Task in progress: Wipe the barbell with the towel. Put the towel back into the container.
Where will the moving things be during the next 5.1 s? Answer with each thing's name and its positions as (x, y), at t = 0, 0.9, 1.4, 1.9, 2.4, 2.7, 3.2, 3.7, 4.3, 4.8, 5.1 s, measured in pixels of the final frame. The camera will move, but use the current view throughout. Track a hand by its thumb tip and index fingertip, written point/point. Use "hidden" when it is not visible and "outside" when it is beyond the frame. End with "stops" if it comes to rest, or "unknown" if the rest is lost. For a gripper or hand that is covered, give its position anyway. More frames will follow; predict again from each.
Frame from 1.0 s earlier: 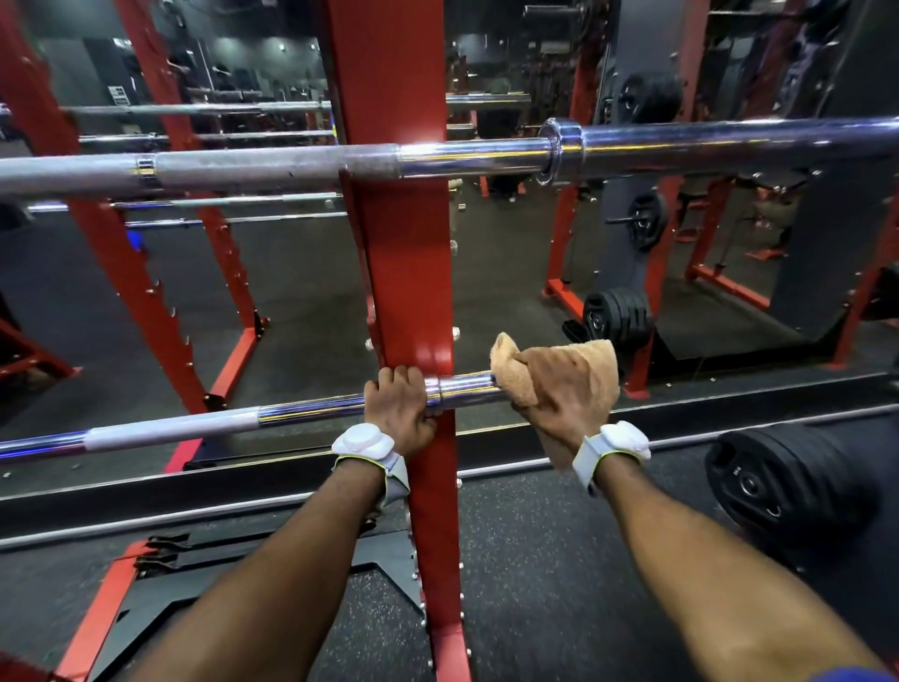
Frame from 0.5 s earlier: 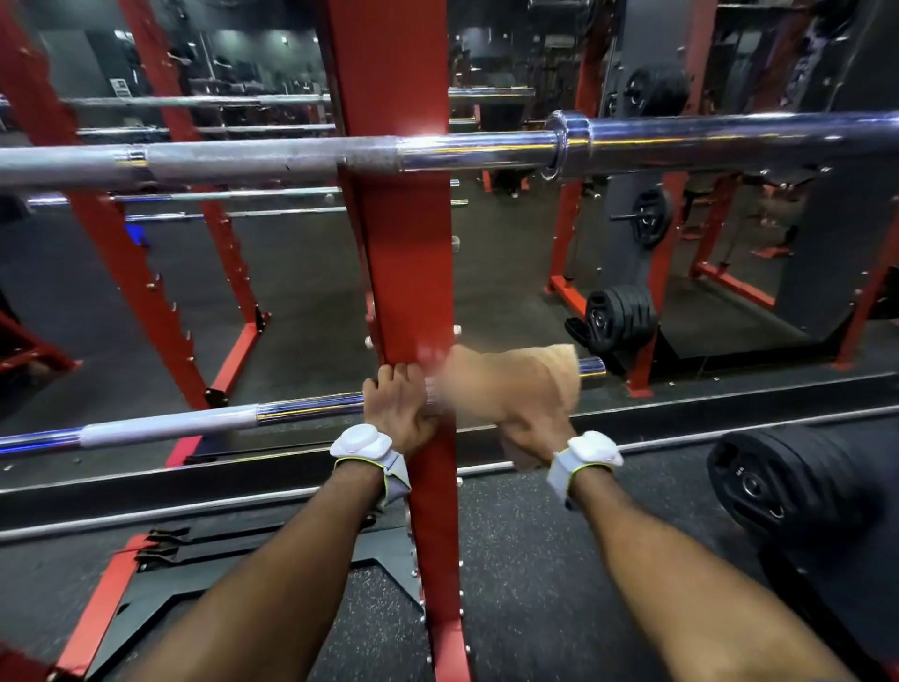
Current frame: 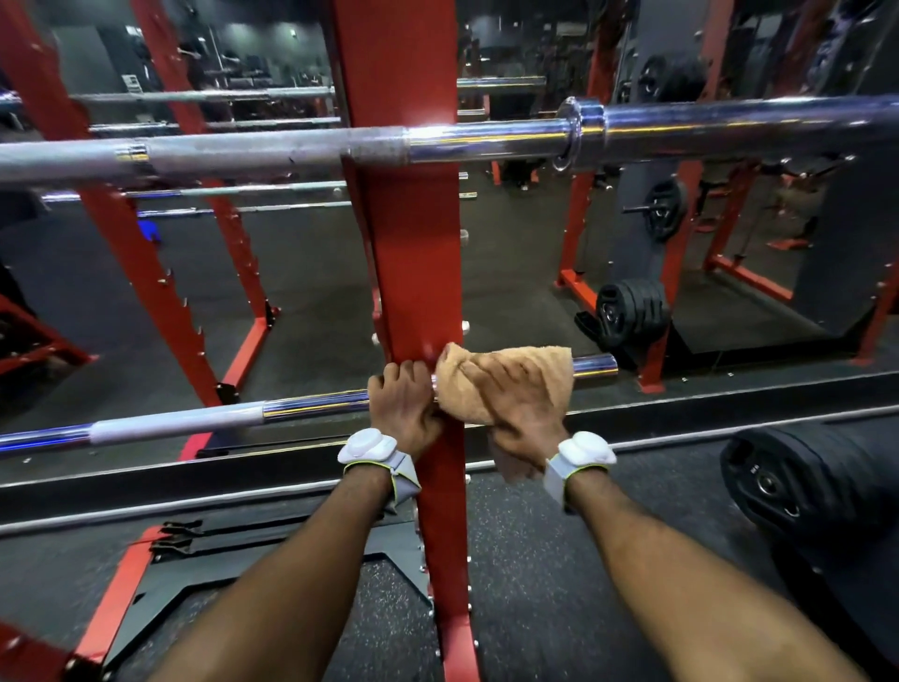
tan towel: (506, 389) (575, 382) (571, 385) (562, 386) (564, 384) (553, 386) (538, 384) (496, 391) (533, 396) (581, 400) (727, 435)
left hand: (434, 423)/(417, 392) (441, 416)/(416, 389) (442, 411)/(417, 388) (439, 413)/(417, 387) (440, 411)/(418, 387) (439, 411)/(418, 386) (434, 416)/(418, 389) (433, 407)/(420, 388) (447, 408)/(425, 383) (571, 382)/(552, 356) (716, 404)/(708, 397)
right hand: (502, 435)/(473, 369) (536, 403)/(550, 366) (575, 346)/(578, 341) (573, 328)/(581, 335) (580, 330)/(584, 338) (569, 337)/(595, 350) (492, 366)/(519, 371) (463, 443)/(455, 374) (494, 414)/(501, 363) (577, 370)/(605, 354) (733, 400)/(774, 386)

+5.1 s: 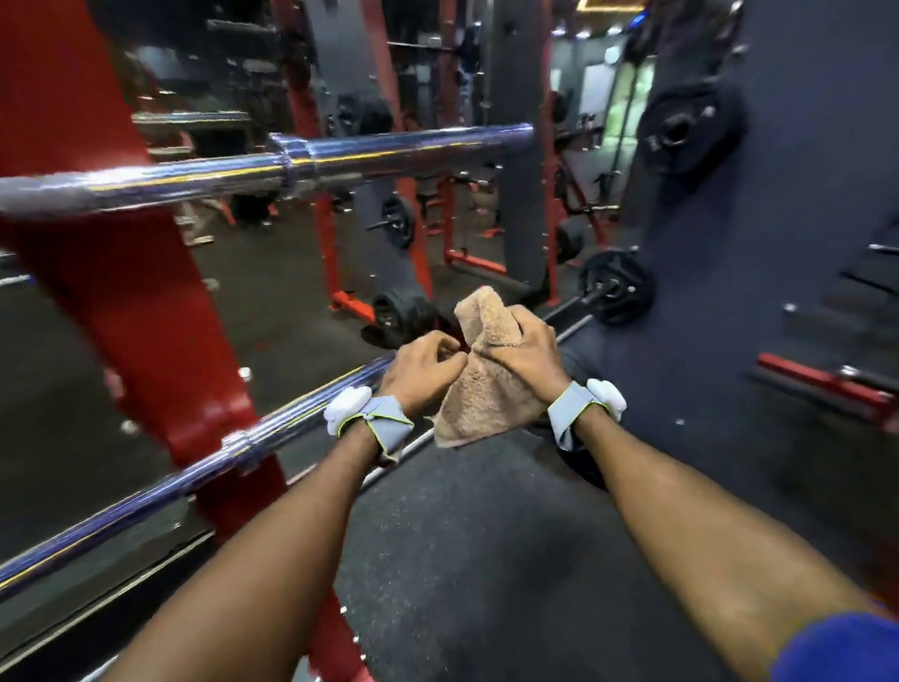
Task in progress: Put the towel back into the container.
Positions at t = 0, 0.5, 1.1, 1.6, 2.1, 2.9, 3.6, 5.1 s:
tan towel: (486, 375) (681, 363) outside outside outside outside outside hidden
left hand: (469, 356)/(464, 353) (654, 336)/(649, 329) (885, 341)/(891, 337) outside outside outside outside unknown
right hand: (480, 349)/(498, 329) (678, 335)/(700, 319) outside outside outside outside outside unknown

